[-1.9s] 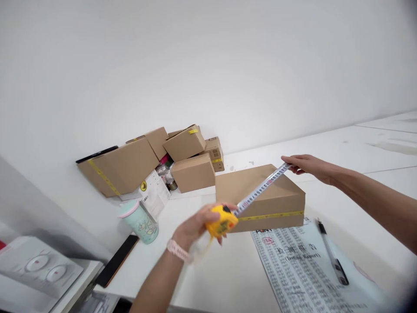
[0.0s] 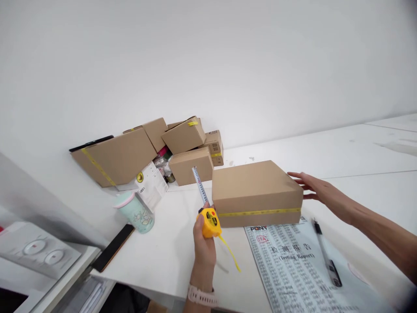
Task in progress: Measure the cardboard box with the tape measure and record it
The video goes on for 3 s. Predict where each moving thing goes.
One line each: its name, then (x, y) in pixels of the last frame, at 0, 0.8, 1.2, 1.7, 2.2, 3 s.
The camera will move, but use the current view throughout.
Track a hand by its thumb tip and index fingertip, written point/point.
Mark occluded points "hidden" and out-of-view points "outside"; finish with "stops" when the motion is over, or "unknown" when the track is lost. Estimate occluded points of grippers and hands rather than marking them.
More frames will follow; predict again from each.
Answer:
yellow tape measure: (210, 223) (214, 179) (275, 210) (288, 224) (303, 230) (301, 233)
cardboard box with yellow tape stripe: (257, 194) (248, 171) stops
left hand: (200, 212)/(208, 206) (216, 169)/(211, 166) (281, 203)/(270, 190) (295, 217)/(276, 199) (312, 225)/(285, 205) (305, 221)/(285, 209)
right hand: (301, 171)/(287, 173) (263, 141)/(262, 148) (265, 144)/(257, 142) (264, 148)/(250, 145) (256, 146)/(256, 153) (252, 148)/(254, 151)

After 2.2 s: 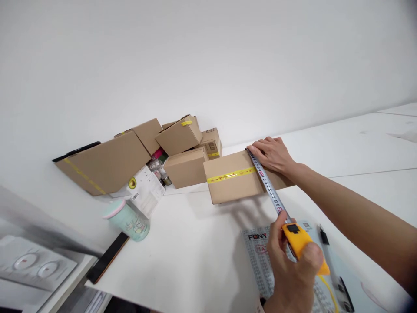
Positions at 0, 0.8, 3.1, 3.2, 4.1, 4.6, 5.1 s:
yellow tape measure: (304, 248) (302, 250) outside outside (240, 260) stops
cardboard box with yellow tape stripe: (245, 176) (246, 176) (254, 195) stops
black and clear pen: (336, 267) (336, 267) (336, 267) (336, 267) outside (357, 238) (349, 236)
left hand: (315, 245)/(284, 215) (307, 237)/(285, 217) outside outside/(262, 298) outside/(323, 273) outside/(323, 268) outside/(322, 265)
right hand: (251, 148)/(252, 155) (247, 150)/(250, 152) outside (364, 304)/outside (355, 241)/(350, 251) (298, 228)/(311, 238) (297, 229)/(315, 243)

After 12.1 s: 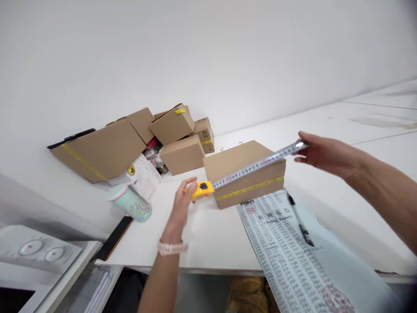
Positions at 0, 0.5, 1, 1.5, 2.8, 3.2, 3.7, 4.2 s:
yellow tape measure: (203, 189) (179, 177) (193, 173) (196, 175) (258, 191) (259, 188) (241, 199) (204, 195)
left hand: (197, 181)/(198, 180) (179, 166)/(182, 175) (193, 162)/(196, 171) (196, 166)/(199, 173) (242, 176)/(254, 183) (242, 174)/(252, 179) (235, 189)/(232, 187) (202, 186)/(200, 185)
right hand: (293, 134)/(292, 149) (264, 141)/(270, 148) (256, 147)/(264, 154) (256, 140)/(266, 147) (230, 143)/(226, 147) (230, 148)/(229, 153) (249, 130)/(245, 133) (274, 142)/(265, 146)

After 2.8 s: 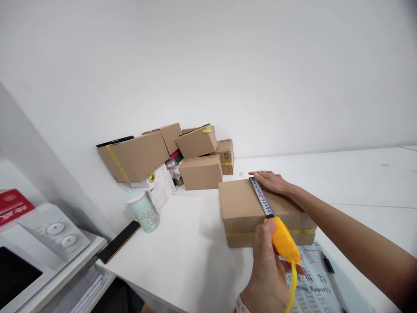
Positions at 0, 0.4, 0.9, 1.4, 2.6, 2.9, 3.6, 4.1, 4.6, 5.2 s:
yellow tape measure: (283, 240) (284, 236) (265, 248) (219, 226) (285, 288) (300, 304) (278, 300) (242, 282) outside (278, 292)
cardboard box with yellow tape stripe: (264, 212) (264, 212) (264, 212) (267, 210) (273, 206) (272, 204) (272, 207) (261, 218) (252, 213) (252, 213)
black and clear pen: (334, 282) (334, 282) (334, 282) (334, 282) (334, 282) (334, 282) (334, 282) (334, 282) (334, 282) (342, 298)
left hand: (268, 219)/(281, 229) (267, 214)/(278, 222) (259, 235)/(253, 227) (219, 216)/(217, 213) (285, 276)/(279, 257) (301, 304)/(284, 269) (279, 297)/(272, 267) (234, 279)/(235, 252) outside (279, 306)/(278, 263)
right hand: (255, 173)/(249, 174) (254, 177)/(251, 181) (280, 164)/(273, 165) (312, 186)/(298, 186) (285, 180)/(264, 176) (285, 180)/(265, 176) (287, 181)/(266, 177) (272, 222)/(266, 197) (328, 229)/(313, 231) (319, 263)/(329, 264)

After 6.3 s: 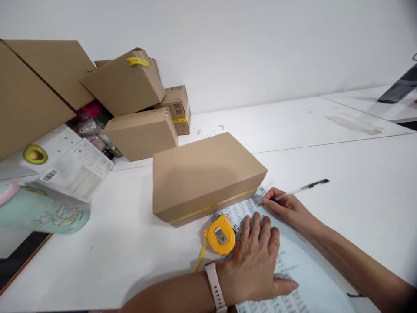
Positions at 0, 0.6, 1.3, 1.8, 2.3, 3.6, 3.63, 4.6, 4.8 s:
black and clear pen: (296, 191) (299, 198) (295, 200) (296, 199) stops

